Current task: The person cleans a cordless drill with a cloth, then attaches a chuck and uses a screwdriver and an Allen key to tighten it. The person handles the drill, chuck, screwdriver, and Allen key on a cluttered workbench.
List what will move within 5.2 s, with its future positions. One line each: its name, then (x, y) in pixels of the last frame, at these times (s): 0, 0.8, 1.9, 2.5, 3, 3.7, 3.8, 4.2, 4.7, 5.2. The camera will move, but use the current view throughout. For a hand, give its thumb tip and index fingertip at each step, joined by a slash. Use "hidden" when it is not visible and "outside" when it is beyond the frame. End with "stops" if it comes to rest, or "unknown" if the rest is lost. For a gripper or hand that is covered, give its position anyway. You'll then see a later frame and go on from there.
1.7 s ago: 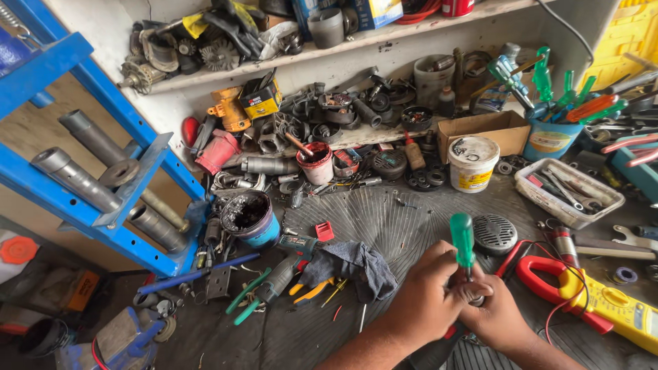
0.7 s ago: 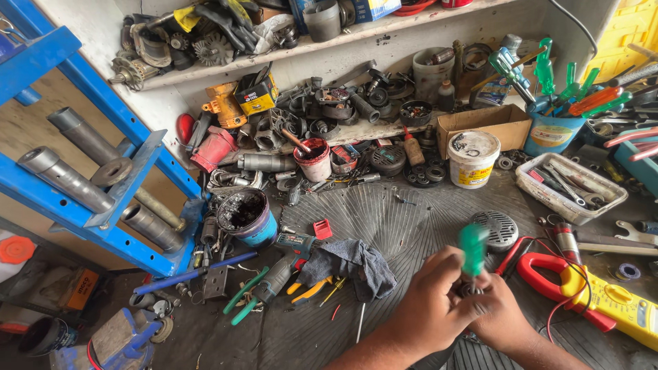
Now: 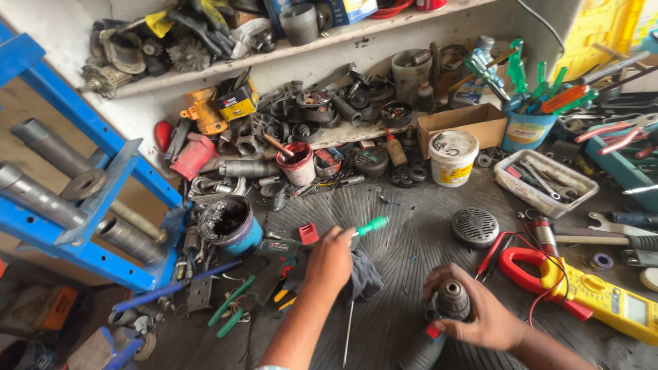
green-handled screwdriver: (367, 227) (372, 240) stops
blue cordless drill with black chuck: (442, 322) (417, 261) (399, 294) (412, 293) (404, 295) (402, 295) (400, 294) stops
left hand: (353, 238)/(355, 226) (408, 278)/(398, 249) (398, 321)/(388, 277) (422, 307)/(425, 276) (414, 311)/(416, 271) (412, 312)/(413, 267) (411, 310)/(409, 265) (409, 308)/(408, 269) stops
right hand: (437, 326)/(429, 287) (446, 266)/(442, 237) (427, 309)/(426, 275) (429, 297)/(445, 308) (433, 293)/(436, 314) (430, 306)/(439, 312) (430, 304)/(432, 296) (426, 305)/(442, 307) (425, 304)/(430, 304) (420, 299)/(434, 309)

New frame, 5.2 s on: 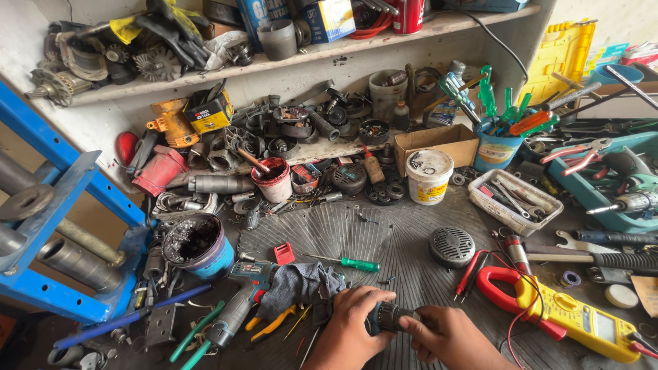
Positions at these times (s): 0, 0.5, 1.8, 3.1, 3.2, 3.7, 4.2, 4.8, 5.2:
blue cordless drill with black chuck: (377, 319) (376, 323) (410, 356) (391, 359) (394, 360) (389, 360) (414, 352) (420, 317) (404, 304)
left hand: (389, 336)/(390, 297) (387, 342)/(390, 307) (416, 344)/(404, 340) (387, 354)/(381, 336) (382, 351)/(388, 326) (390, 353)/(392, 329) (390, 339)/(388, 299) (381, 323)/(377, 299) (412, 343)/(386, 284)
right hand: (402, 326)/(416, 335) (400, 343)/(406, 312) (396, 347)/(387, 322) (404, 356)/(394, 337) (404, 356)/(395, 336) (405, 359)/(399, 341) (413, 354)/(413, 338) (401, 317)/(409, 304) (393, 305)/(391, 286)

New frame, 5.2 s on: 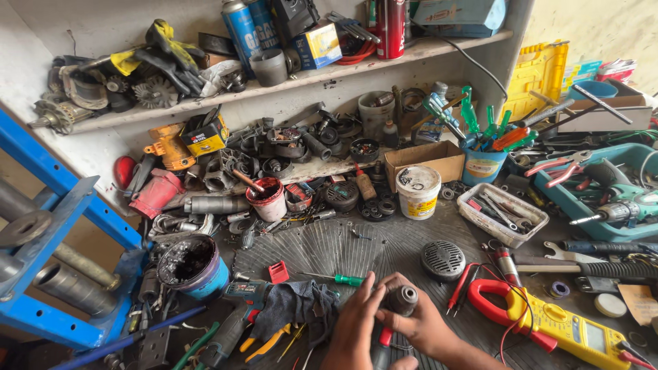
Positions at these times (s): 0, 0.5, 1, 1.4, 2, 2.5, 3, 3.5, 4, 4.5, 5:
blue cordless drill with black chuck: (393, 319) (383, 325) (338, 291) (329, 283) (341, 324) (330, 339) (330, 339) (330, 339) (330, 339) (330, 339) (363, 331)
Allen key set in blue holder: (353, 28) (353, 28) (353, 28) (346, 32) (383, 169) (363, 315) (398, 330) (391, 332) (499, 237) stops
large silver Allen key: hidden hidden hidden hidden hidden hidden (372, 322) (344, 300) (308, 337) (382, 317) (432, 271)
left hand: (400, 358)/(374, 299) (389, 327)/(379, 293) (353, 297)/(350, 278) (342, 290)/(340, 278) (363, 314)/(359, 289) (324, 295)/(326, 286) (376, 331)/(358, 337) (331, 302)/(331, 289) (279, 285)/(290, 289) (379, 309)/(379, 309) (395, 351)/(391, 311)
right hand: (381, 320)/(379, 302) (399, 226)/(380, 217) (352, 10)/(340, 43) (326, 15)/(323, 23) (410, 235)/(402, 256) (393, 341)/(388, 317) (396, 345)/(405, 315) (393, 362)/(401, 350) (491, 286)/(493, 256) (408, 345)/(391, 318) (423, 315)/(423, 308)

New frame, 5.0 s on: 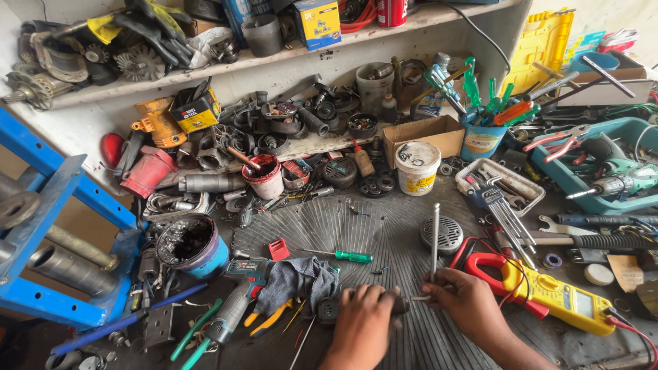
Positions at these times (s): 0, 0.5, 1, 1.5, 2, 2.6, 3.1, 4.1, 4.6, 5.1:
blue cordless drill with black chuck: (375, 308) (380, 304) (378, 308) (375, 310) (369, 308) (373, 322) (382, 323) (387, 319) stops
large silver Allen key: (435, 247) (419, 257) (416, 263) (421, 262) (413, 267) (434, 276) (438, 274) (440, 270) stops
left hand: (399, 323)/(394, 286) (396, 324)/(399, 294) (403, 331)/(390, 292) (395, 339)/(385, 289) (377, 331)/(374, 294) (385, 341)/(385, 303) (388, 341)/(391, 304) stops
right hand: (426, 288)/(425, 282) (419, 301)/(425, 292) (413, 305)/(418, 300) (413, 311)/(417, 287) (411, 323)/(413, 289) (401, 341)/(406, 307) (407, 336)/(411, 308) (409, 340)/(413, 303) stops

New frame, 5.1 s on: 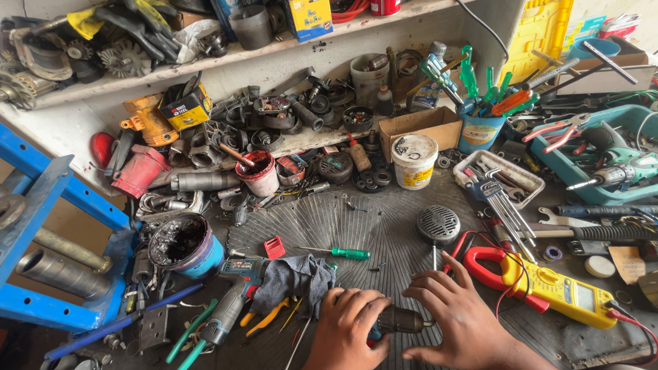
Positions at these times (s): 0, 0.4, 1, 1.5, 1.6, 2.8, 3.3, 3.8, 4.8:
blue cordless drill with black chuck: (378, 323) (377, 323) (377, 319) (375, 315) (374, 314) (372, 313) (369, 304) (348, 275) (316, 251)
large silver Allen key: (435, 263) (435, 264) (435, 261) (431, 259) (429, 259) (423, 270) (442, 308) (427, 282) (401, 254)
red-tipped mallet with black grip: (565, 233) (565, 233) (565, 233) (565, 233) (565, 233) (565, 233) (565, 233) (565, 233) (588, 235)
left hand: (387, 338)/(387, 302) (386, 338)/(387, 300) (385, 333)/(386, 298) (384, 329)/(383, 295) (382, 329)/(382, 294) (380, 330)/(380, 295) (386, 325)/(361, 287) (358, 303)/(328, 288) (333, 276)/(325, 265)
right hand: (407, 343)/(410, 302) (402, 335)/(413, 313) (402, 332)/(411, 306) (403, 336)/(409, 293) (410, 333)/(409, 297) (430, 266)/(429, 253) (432, 319)/(426, 308) (461, 347)/(442, 334) (589, 228)/(587, 209)

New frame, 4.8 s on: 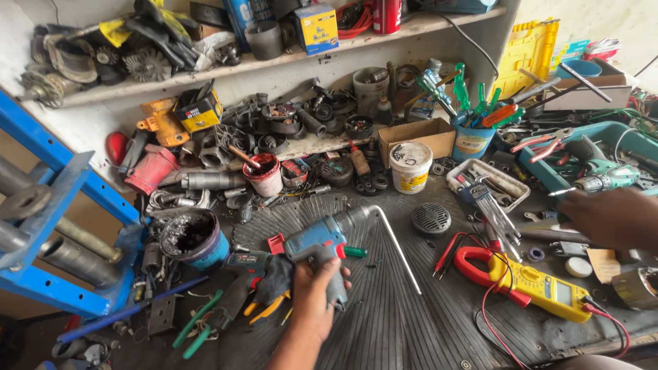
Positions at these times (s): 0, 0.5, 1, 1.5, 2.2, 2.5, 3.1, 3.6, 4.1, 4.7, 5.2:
blue cordless drill with black chuck: (320, 241) (310, 243) (291, 216) (272, 211) (278, 213) (283, 213) (308, 234) (326, 249) (320, 245) (316, 247) (315, 249)
large silver Allen key: (396, 245) (387, 238) (376, 219) (353, 214) (342, 189) (361, 201) (393, 237) (414, 226) (404, 268) (420, 263) (411, 256)
red-tipped mallet with black grip: (565, 235) (567, 169) (536, 124) (487, 162) (431, 205) (439, 200) (442, 210) (470, 212) (419, 246) (429, 247) (429, 249)
left hand: (334, 262)/(327, 253) (328, 263)/(322, 252) (299, 233)/(302, 224) (285, 225)/(289, 217) (290, 235)/(293, 222) (292, 235)/(296, 224) (310, 259)/(318, 250) (321, 278)/(338, 267) (320, 274)/(334, 260) (330, 274)/(326, 256) (325, 274)/(320, 261)
right hand: (563, 226)/(563, 210) (580, 181)/(591, 177) (526, 177)/(524, 180) (455, 257)/(451, 249) (431, 228)/(430, 248) (440, 235)/(434, 256) (423, 235)/(416, 246) (436, 226)/(425, 234) (407, 254)/(398, 260) (417, 252)/(403, 259) (418, 254)/(407, 261)

